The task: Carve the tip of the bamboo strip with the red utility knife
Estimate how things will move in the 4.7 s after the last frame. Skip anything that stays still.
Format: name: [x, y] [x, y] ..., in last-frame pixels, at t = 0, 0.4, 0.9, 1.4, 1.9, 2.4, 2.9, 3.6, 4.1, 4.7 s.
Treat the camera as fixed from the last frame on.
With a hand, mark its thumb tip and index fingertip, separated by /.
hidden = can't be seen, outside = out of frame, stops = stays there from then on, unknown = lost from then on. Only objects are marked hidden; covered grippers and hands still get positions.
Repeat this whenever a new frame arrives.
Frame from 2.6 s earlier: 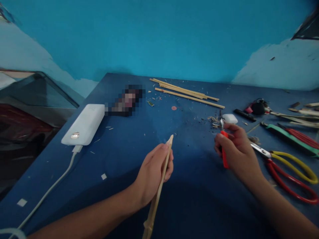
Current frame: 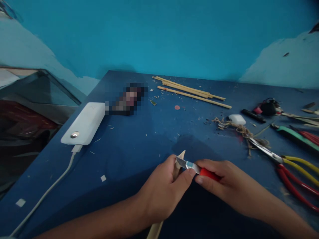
pointed bamboo strip: [176, 171] [176, 170] [175, 164] [174, 162] [174, 161] [173, 161] [175, 160] [172, 166] [175, 166] [177, 163]
red utility knife: [204, 172] [203, 171] [198, 168] [196, 167] [196, 167] [196, 166] [197, 167] [202, 172] [201, 170] [199, 166]
left hand: [193, 168]/[185, 176] [191, 165]/[187, 172] [186, 159]/[185, 170] [187, 158]/[184, 169] [187, 158]/[183, 169] [187, 157]/[183, 169] [187, 157]/[183, 169] [193, 169]/[185, 172] [193, 166]/[189, 172] [191, 160]/[190, 167]
right hand: [196, 177]/[201, 185] [195, 176]/[200, 183] [190, 171]/[193, 176] [188, 169]/[190, 171] [188, 168]/[189, 169] [188, 168]/[188, 168] [189, 167]/[189, 169] [193, 176]/[197, 185] [193, 173]/[196, 182] [190, 168]/[193, 176]

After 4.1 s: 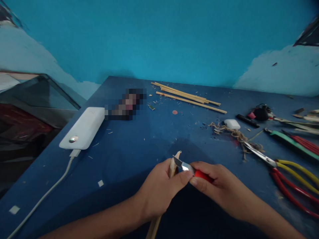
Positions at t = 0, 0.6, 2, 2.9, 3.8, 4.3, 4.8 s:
left hand: [190, 170]/[186, 176] [188, 164]/[187, 171] [190, 179]/[184, 176] [193, 178]/[186, 175] [188, 164]/[188, 167] [192, 173]/[186, 172] [190, 167]/[190, 168]
right hand: [190, 177]/[193, 186] [187, 173]/[190, 180] [189, 181]/[193, 186] [189, 180]/[195, 189] [188, 174]/[191, 180] [190, 177]/[188, 181] [189, 175]/[190, 179]

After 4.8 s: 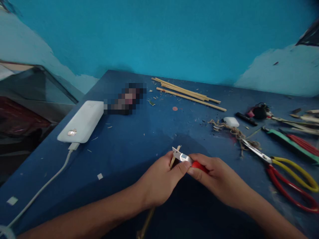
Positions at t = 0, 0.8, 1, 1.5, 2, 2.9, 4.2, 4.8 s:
pointed bamboo strip: [172, 163] [173, 160] [172, 160] [171, 166] [172, 163] [172, 156] [170, 166] [172, 166]
left hand: [189, 161]/[189, 163] [185, 154]/[182, 166] [185, 155]/[183, 166] [189, 166]/[185, 169] [188, 161]/[189, 168] [185, 154]/[184, 162] [180, 163]/[179, 171] [185, 165]/[182, 171]
right hand: [188, 169]/[188, 173] [185, 163]/[185, 163] [185, 164]/[186, 167] [188, 174]/[191, 180] [186, 169]/[188, 175] [184, 163]/[185, 165] [187, 172]/[186, 177] [187, 173]/[190, 179]

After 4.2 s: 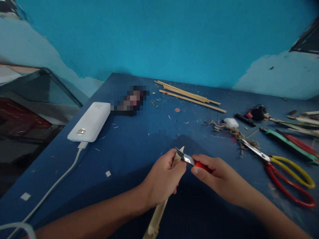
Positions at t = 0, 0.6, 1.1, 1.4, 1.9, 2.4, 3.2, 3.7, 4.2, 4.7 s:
pointed bamboo strip: [175, 163] [177, 163] [176, 156] [177, 155] [179, 158] [175, 161] [179, 166] [182, 169] [182, 171] [182, 167]
red utility knife: [198, 165] [199, 166] [195, 162] [195, 160] [199, 162] [193, 158] [203, 168] [202, 178] [201, 177] [200, 175]
left hand: [184, 160]/[183, 167] [190, 161]/[187, 168] [187, 155]/[184, 164] [186, 152]/[182, 162] [191, 156]/[186, 164] [191, 158]/[184, 164] [193, 163]/[191, 172] [195, 165]/[193, 174] [195, 169]/[192, 175] [192, 165]/[190, 171]
right hand: [191, 168]/[190, 173] [192, 169]/[194, 176] [187, 164]/[186, 165] [186, 162]/[185, 161] [191, 164]/[190, 162] [192, 161]/[192, 170] [195, 173]/[201, 182] [195, 167]/[201, 184] [193, 164]/[200, 182] [192, 161]/[201, 179]

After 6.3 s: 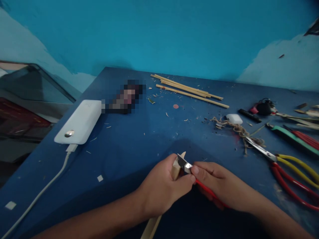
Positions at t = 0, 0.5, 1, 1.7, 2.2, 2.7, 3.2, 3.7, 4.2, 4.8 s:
left hand: [194, 175]/[186, 174] [199, 181]/[187, 178] [197, 177]/[191, 174] [199, 180]/[186, 176] [198, 180]/[186, 175] [194, 172]/[191, 170] [199, 178]/[187, 176] [199, 182]/[187, 178] [201, 186]/[189, 179] [199, 180]/[188, 180]

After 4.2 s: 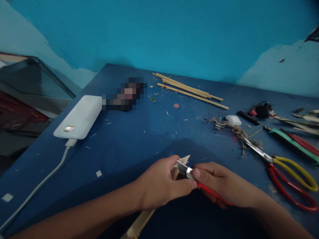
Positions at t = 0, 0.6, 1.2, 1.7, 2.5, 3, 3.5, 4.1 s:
left hand: [199, 183]/[187, 177] [197, 178]/[186, 178] [193, 173]/[193, 177] [195, 176]/[189, 176] [196, 180]/[186, 178] [196, 181]/[185, 181] [197, 180]/[186, 180] [193, 175]/[191, 177]

